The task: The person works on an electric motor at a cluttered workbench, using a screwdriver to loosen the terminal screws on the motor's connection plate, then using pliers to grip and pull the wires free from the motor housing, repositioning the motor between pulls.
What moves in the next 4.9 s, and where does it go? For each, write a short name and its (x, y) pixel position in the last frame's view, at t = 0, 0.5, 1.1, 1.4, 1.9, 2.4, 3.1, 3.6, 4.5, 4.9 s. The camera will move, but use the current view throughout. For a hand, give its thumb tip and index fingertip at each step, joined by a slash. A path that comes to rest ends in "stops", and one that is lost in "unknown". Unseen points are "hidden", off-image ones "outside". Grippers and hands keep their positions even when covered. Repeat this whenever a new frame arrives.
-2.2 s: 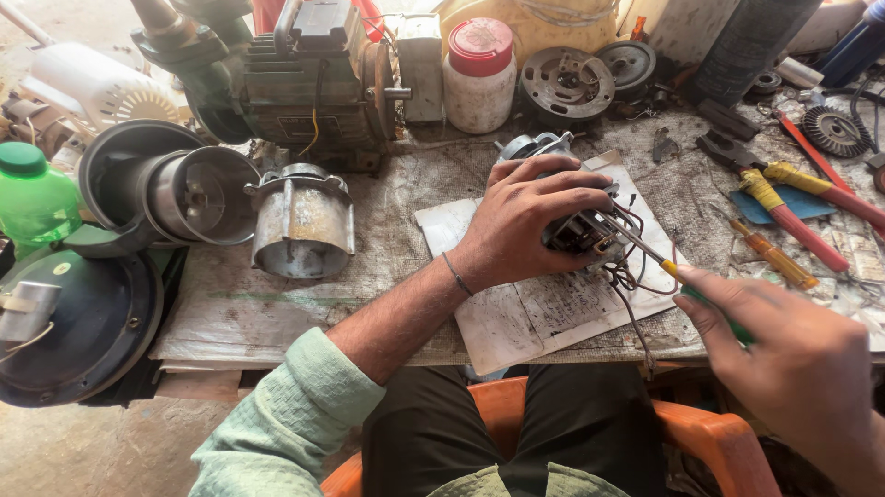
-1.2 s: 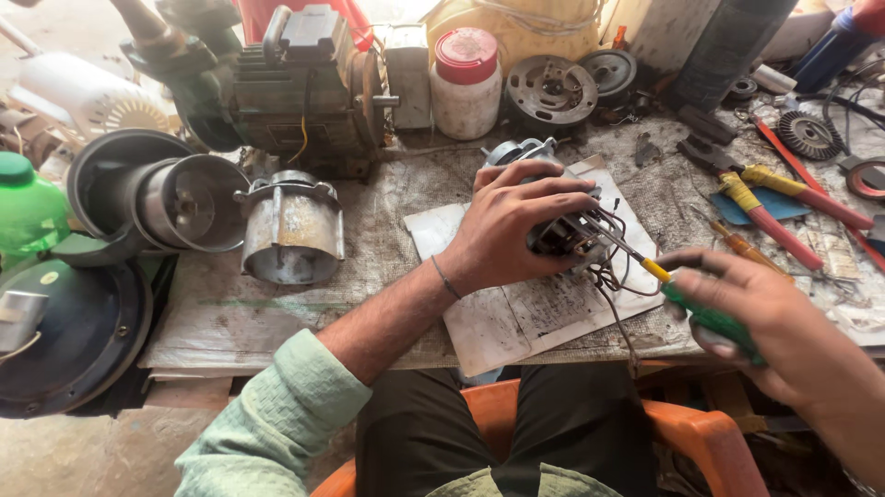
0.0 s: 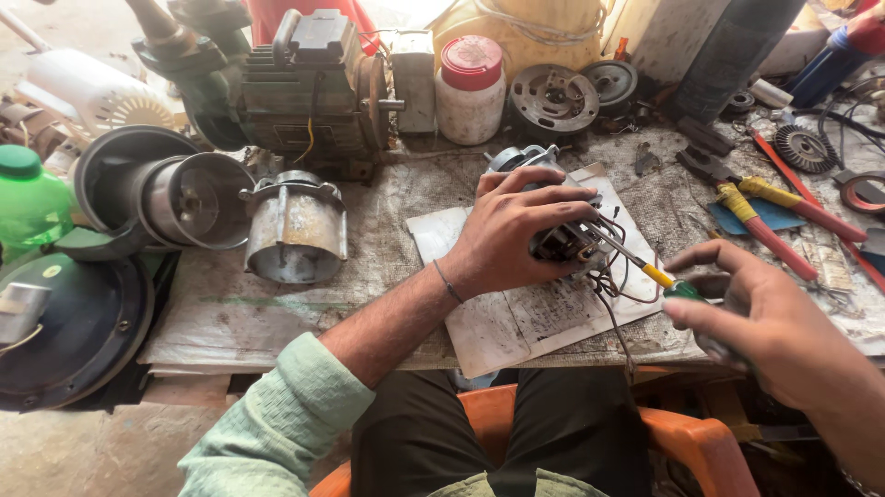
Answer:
small silver electric motor with wires: (553, 224) (552, 223) (551, 223) (557, 220) (557, 226) (559, 243) stops
green-handled screwdriver: (668, 283) (657, 279) (651, 277) (652, 280) (653, 280) (638, 286) (649, 302) (648, 292) (651, 280) (648, 293)
left hand: (576, 268)/(592, 218) (574, 266)/(586, 214) (568, 266)/(582, 212) (576, 272)/(575, 175) (502, 266)/(602, 154) (511, 274)/(561, 202) stops
right hand: (671, 305)/(666, 273) (663, 313)/(665, 269) (660, 312)/(657, 269) (660, 317)/(659, 270) (658, 314)/(642, 274) (666, 334)/(644, 289) (668, 317)/(655, 294) (678, 302)/(658, 273) (669, 294)/(671, 260) (672, 302)/(648, 278)

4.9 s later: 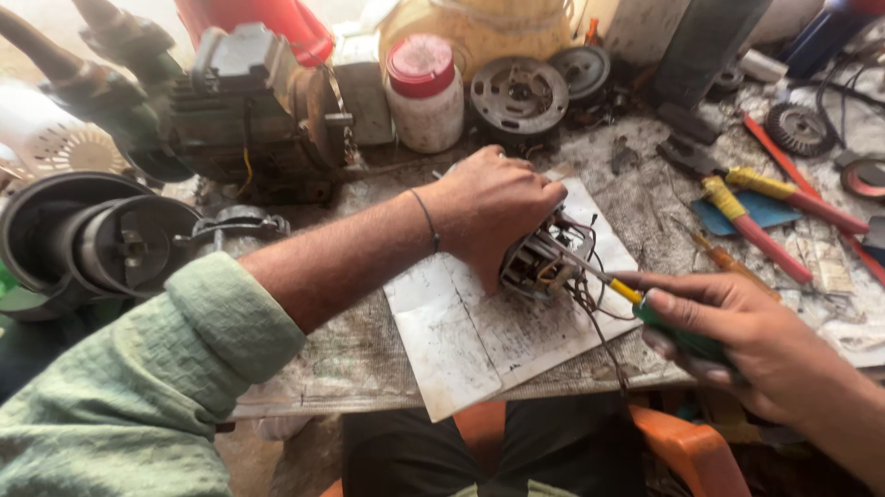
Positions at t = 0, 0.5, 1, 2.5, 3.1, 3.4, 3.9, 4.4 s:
right hand: (657, 308)/(633, 280) (645, 323)/(630, 279) (639, 326)/(637, 291) (635, 310)/(631, 273) (682, 327)/(624, 292) (657, 316)/(631, 282) (651, 336)/(621, 295) (646, 335)/(616, 294)

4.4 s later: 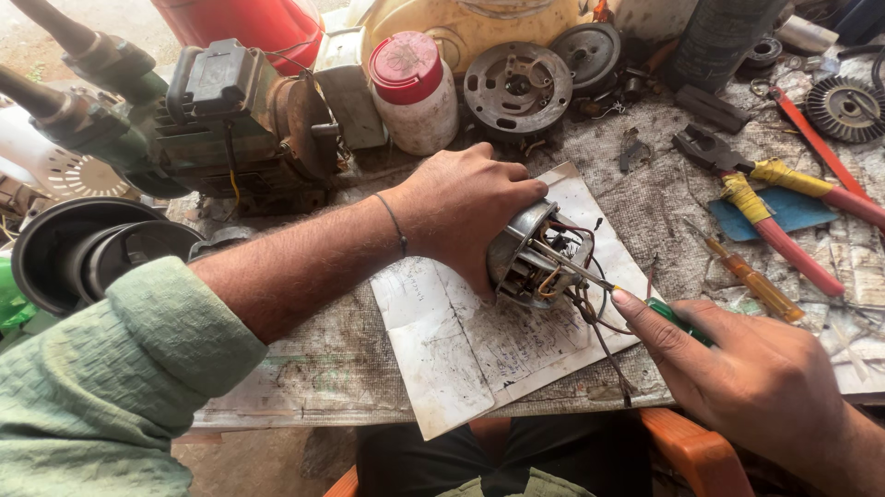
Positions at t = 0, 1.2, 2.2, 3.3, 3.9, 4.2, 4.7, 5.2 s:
small silver electric motor with wires: (526, 248) (529, 248) (533, 258) (535, 253) (534, 249) (533, 250) (534, 250) (536, 269)
green-handled screwdriver: (636, 301) (640, 293) (636, 311) (640, 305) (638, 296) (636, 300) (637, 299) (650, 325)
left hand: (477, 298)/(528, 201) (486, 299)/(527, 198) (491, 302)/(522, 217) (489, 305)/(524, 213) (483, 295)/(518, 206) (491, 297)/(521, 207) (490, 294)/(522, 205) (489, 305)/(525, 228)
right hand: (655, 343)/(622, 301) (664, 342)/(628, 295) (660, 346)/(630, 303) (655, 349)/(633, 301) (659, 334)/(623, 290) (654, 341)/(622, 295) (665, 337)/(625, 297) (677, 367)/(629, 322)

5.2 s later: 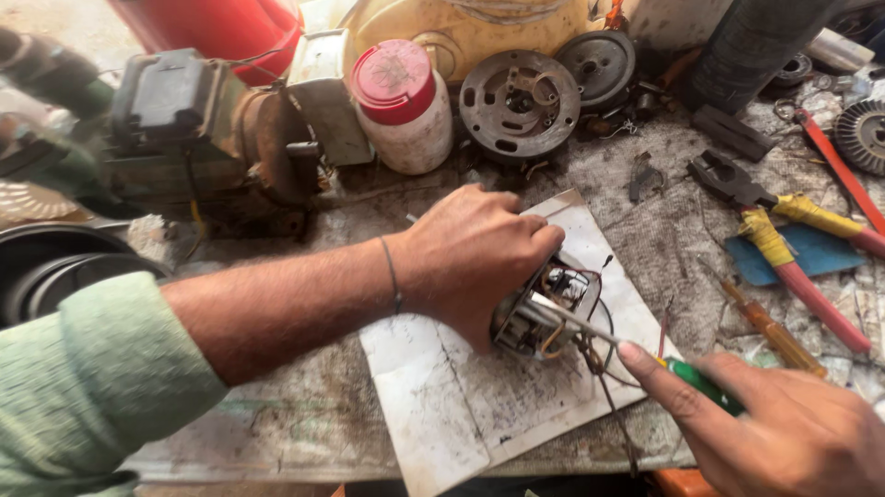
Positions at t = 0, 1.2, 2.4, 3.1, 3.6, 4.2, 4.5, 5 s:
small silver electric motor with wires: (535, 300) (535, 304) (530, 287) (531, 286) (530, 288) (520, 287) (519, 289) (531, 278)
green-handled screwdriver: (655, 360) (643, 359) (633, 344) (640, 338) (633, 342) (633, 332) (636, 331) (648, 337)
left hand: (484, 337)/(524, 255) (479, 342)/(514, 257) (478, 337)/(525, 249) (473, 337)/(523, 248) (481, 339)/(566, 234) (482, 339)/(536, 273) (485, 336)/(536, 270) (463, 323)/(532, 223)
right hand: (682, 405)/(634, 359) (666, 406)/(637, 352) (652, 393)/(645, 340) (658, 386)/(647, 330) (655, 390)/(645, 335) (662, 383)/(645, 327) (662, 375)/(636, 323) (688, 378)/(641, 336)

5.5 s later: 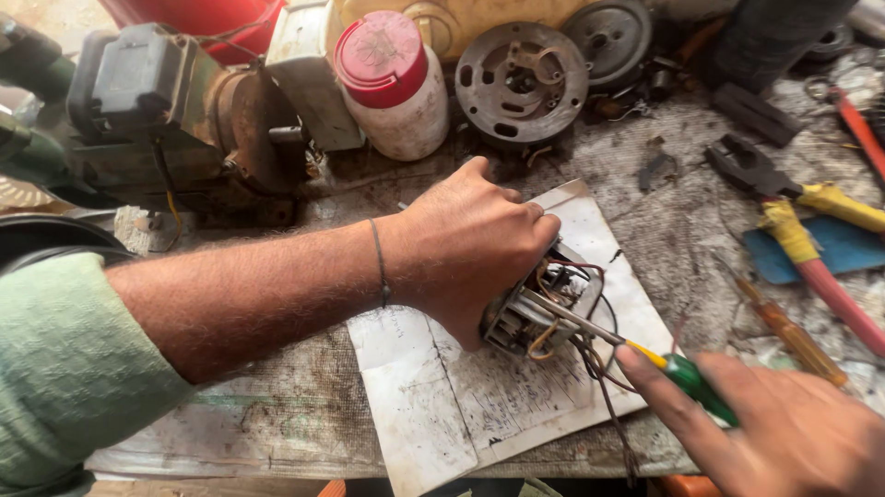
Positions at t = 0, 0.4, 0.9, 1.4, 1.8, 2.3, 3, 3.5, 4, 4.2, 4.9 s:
small silver electric motor with wires: (532, 297) (533, 301) (538, 296) (528, 273) (529, 266) (518, 289) (485, 310) (467, 317) (461, 267) (456, 260) (474, 252)
green-handled screwdriver: (653, 359) (655, 364) (655, 357) (643, 355) (655, 366) (745, 300) (689, 300) stops
pliers with red and yellow handles: (813, 228) (813, 228) (813, 228) (813, 228) (813, 228) (813, 228) (813, 228) (808, 196) outside outside (666, 295)
left hand: (465, 333)/(518, 247) (464, 327)/(509, 246) (467, 331)/(505, 259) (465, 319)/(513, 232) (471, 314)/(544, 200) (487, 282)/(560, 210) (541, 358)/(423, 227) (506, 346)/(408, 263) (500, 288)/(416, 213) (495, 279)/(408, 195) (511, 282)/(425, 190)
right hand: (681, 434)/(641, 365) (697, 440)/(654, 380) (664, 425)/(647, 354) (645, 381)/(626, 321) (659, 381)/(650, 314) (731, 310)/(748, 262) (728, 291)/(767, 259) (796, 262)/(858, 210) outside/(879, 194) (844, 247)/(850, 240) (726, 344)/(710, 329)

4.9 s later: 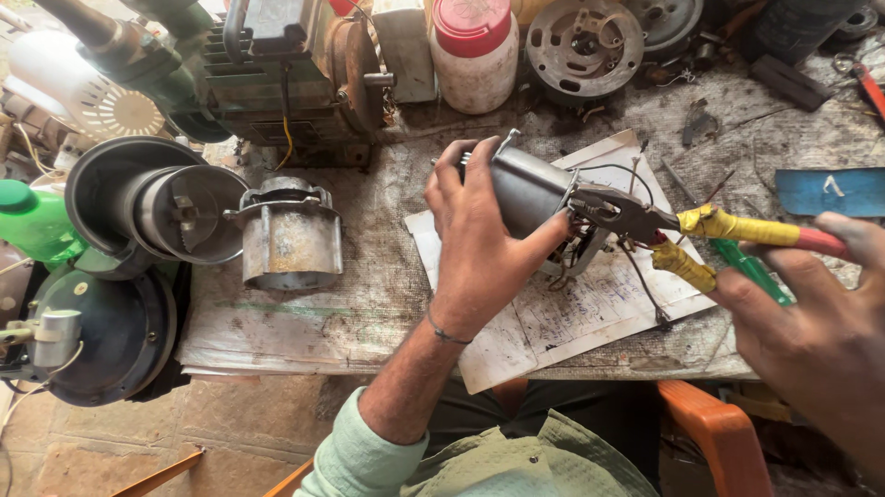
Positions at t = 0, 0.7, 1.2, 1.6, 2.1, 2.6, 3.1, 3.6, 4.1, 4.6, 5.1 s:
small silver electric motor with wires: (532, 197) (545, 191) (545, 192) (542, 191) (539, 192) (538, 194) (536, 196) (540, 197) (537, 198) (562, 213) (568, 215)
pliers with red and yellow handles: (698, 244) (711, 228) (709, 229) (699, 228) (710, 228) (708, 229) (708, 230) (715, 225) (704, 236) (842, 179) (729, 328)
left hand: (563, 225)/(493, 141) (579, 218)/(502, 132) (577, 219)/(506, 133) (573, 218)/(503, 135) (575, 219)/(502, 136) (572, 223)/(498, 140) (567, 226)/(496, 145) (576, 223)/(500, 141) (567, 225)/(498, 146) (601, 243)/(520, 153) (548, 287)/(554, 153)
right hand: (746, 295)/(734, 280) (753, 264)/(743, 235) (772, 265)/(743, 194) (727, 275)/(726, 196) (746, 280)/(741, 253) (784, 254)/(777, 194) (787, 268)/(751, 199) (783, 245)/(772, 184) (725, 282)/(692, 216) (776, 250)/(801, 216) (722, 381)/(735, 357)

